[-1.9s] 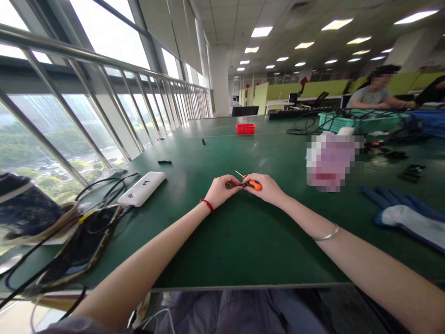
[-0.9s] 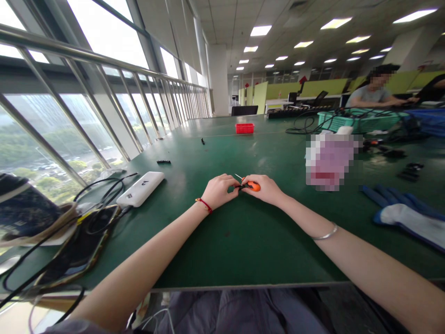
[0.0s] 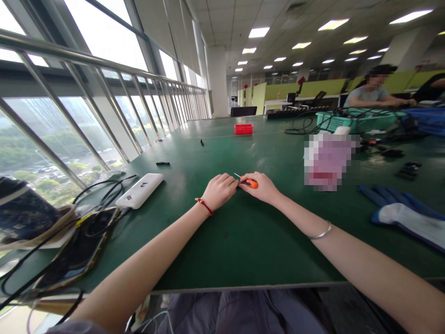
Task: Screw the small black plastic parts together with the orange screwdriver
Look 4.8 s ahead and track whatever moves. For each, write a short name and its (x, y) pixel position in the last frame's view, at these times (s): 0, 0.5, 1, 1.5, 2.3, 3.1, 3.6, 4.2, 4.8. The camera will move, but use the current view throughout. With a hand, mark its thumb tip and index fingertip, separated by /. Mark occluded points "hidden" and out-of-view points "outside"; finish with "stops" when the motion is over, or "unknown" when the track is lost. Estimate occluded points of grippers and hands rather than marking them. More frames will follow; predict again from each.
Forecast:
orange and black screwdriver: (247, 181) (247, 180) (258, 171) (256, 176) (254, 177) (265, 161) (261, 174) (260, 175) (258, 177)
small black plastic part: (238, 186) (237, 185) (235, 184) (175, 177) (175, 179) (225, 181) (239, 192) stops
left hand: (238, 186)/(238, 186) (238, 187)/(238, 186) (238, 188)/(239, 188) (178, 180)/(175, 180) (175, 177)/(170, 178) (226, 184)/(226, 182) (242, 196)/(243, 193) stops
right hand: (241, 186)/(241, 185) (242, 187)/(240, 186) (254, 175)/(252, 175) (252, 181)/(250, 181) (252, 183)/(249, 182) (263, 159)/(266, 159) (257, 165)/(263, 173) stops

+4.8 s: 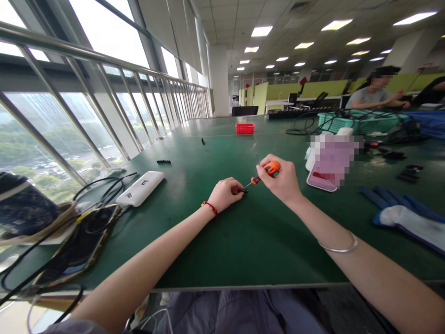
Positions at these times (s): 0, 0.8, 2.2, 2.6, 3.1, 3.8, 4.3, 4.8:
orange and black screwdriver: (261, 176) (259, 175) (258, 178) (257, 177) (253, 178) (252, 180) (248, 175) (252, 182)
left hand: (241, 195)/(244, 193) (242, 195)/(244, 192) (237, 192)/(240, 190) (235, 191)/(237, 190) stops
right hand: (258, 167)/(264, 174) (256, 173)/(259, 167) (253, 169)/(256, 164) (254, 167)/(256, 166) (250, 174)/(252, 167) (248, 175)/(249, 170) (247, 178)/(250, 161) (247, 175)/(252, 164)

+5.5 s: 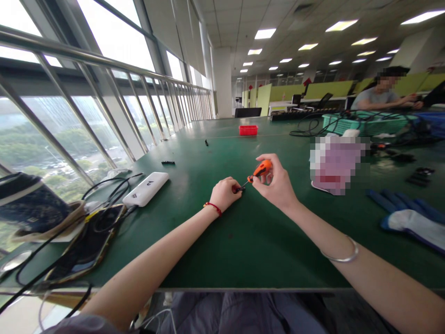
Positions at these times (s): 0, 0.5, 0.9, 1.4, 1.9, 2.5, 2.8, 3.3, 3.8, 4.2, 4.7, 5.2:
orange and black screwdriver: (255, 175) (264, 177) (263, 178) (263, 177) (263, 178) (264, 179) (263, 174) (264, 178) (263, 176) (261, 174) (263, 178) (263, 178)
right hand: (253, 179)/(256, 163) (263, 170)/(267, 176) (262, 172)/(265, 178) (262, 165)/(263, 169) (260, 169)/(262, 172) (261, 169)/(263, 165) (261, 170)/(265, 159) (260, 168)/(262, 167) (261, 169)/(263, 160) (261, 171)/(263, 158) (259, 169)/(261, 168) (258, 172)/(259, 167)

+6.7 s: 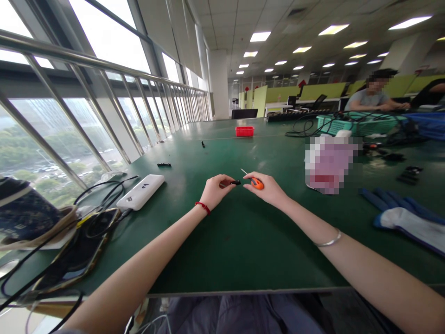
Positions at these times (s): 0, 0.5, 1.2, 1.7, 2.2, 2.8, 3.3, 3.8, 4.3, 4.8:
orange and black screwdriver: (253, 180) (250, 185) (250, 187) (250, 186) (258, 181) (257, 183) (257, 184) (256, 184) (256, 181) (269, 165)
small black plastic part: (232, 183) (236, 188) (237, 190) (238, 190) (236, 190) (174, 183) (174, 184) (174, 184) (175, 185) (235, 189)
left hand: (235, 185)/(235, 184) (240, 192)/(239, 191) (238, 192)/(241, 191) (234, 189)/(234, 189) (236, 195)/(238, 195) (176, 181)/(173, 182) (173, 181)/(172, 181) (174, 182)/(172, 183) (175, 182)/(173, 184) (235, 191)/(236, 191)
right hand: (245, 187)/(244, 181) (245, 193)/(242, 189) (244, 194)/(243, 190) (244, 193)/(244, 190) (254, 186)/(250, 183) (253, 188)/(249, 184) (253, 189)/(249, 186) (253, 190)/(249, 187) (246, 185)/(249, 185) (268, 162)/(273, 167)

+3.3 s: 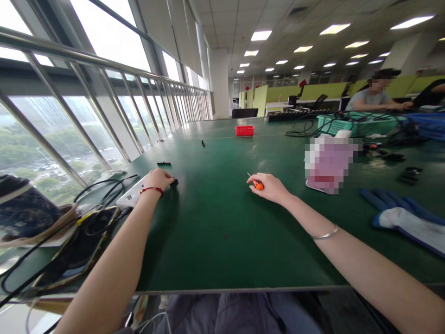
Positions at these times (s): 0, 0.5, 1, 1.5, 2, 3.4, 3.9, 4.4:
orange and black screwdriver: (256, 183) (255, 183) (255, 180) (269, 164) (265, 175) (252, 167) stops
small black plastic part: (174, 183) (174, 182) (175, 183) (234, 188) (240, 192) (236, 191) stops
left hand: (173, 180)/(171, 180) (174, 180)/(172, 181) (174, 181)/(172, 183) (234, 190)/(235, 190) (241, 193)/(238, 195) (238, 195)/(237, 193) stops
right hand: (253, 188)/(248, 185) (252, 189)/(248, 186) (246, 184)/(248, 185) (267, 161)/(272, 166) (263, 167)/(271, 175) (246, 153)/(248, 157) (245, 155)/(248, 157) (245, 150)/(250, 159)

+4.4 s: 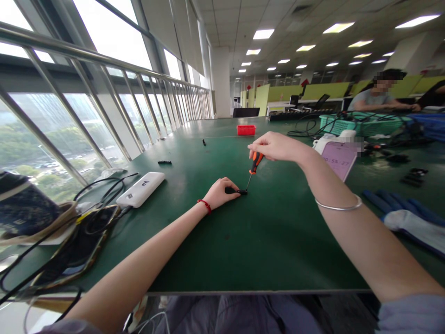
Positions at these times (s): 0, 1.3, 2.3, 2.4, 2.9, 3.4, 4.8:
orange and black screwdriver: (254, 168) (254, 169) (253, 168) (253, 167) (249, 166) (244, 166) (242, 167)
right hand: (247, 149)/(253, 158) (247, 150)/(253, 160) (246, 153)/(254, 161) (248, 155)/(250, 157) (245, 152)/(248, 156) (240, 155)/(243, 158) (234, 155)/(240, 158)

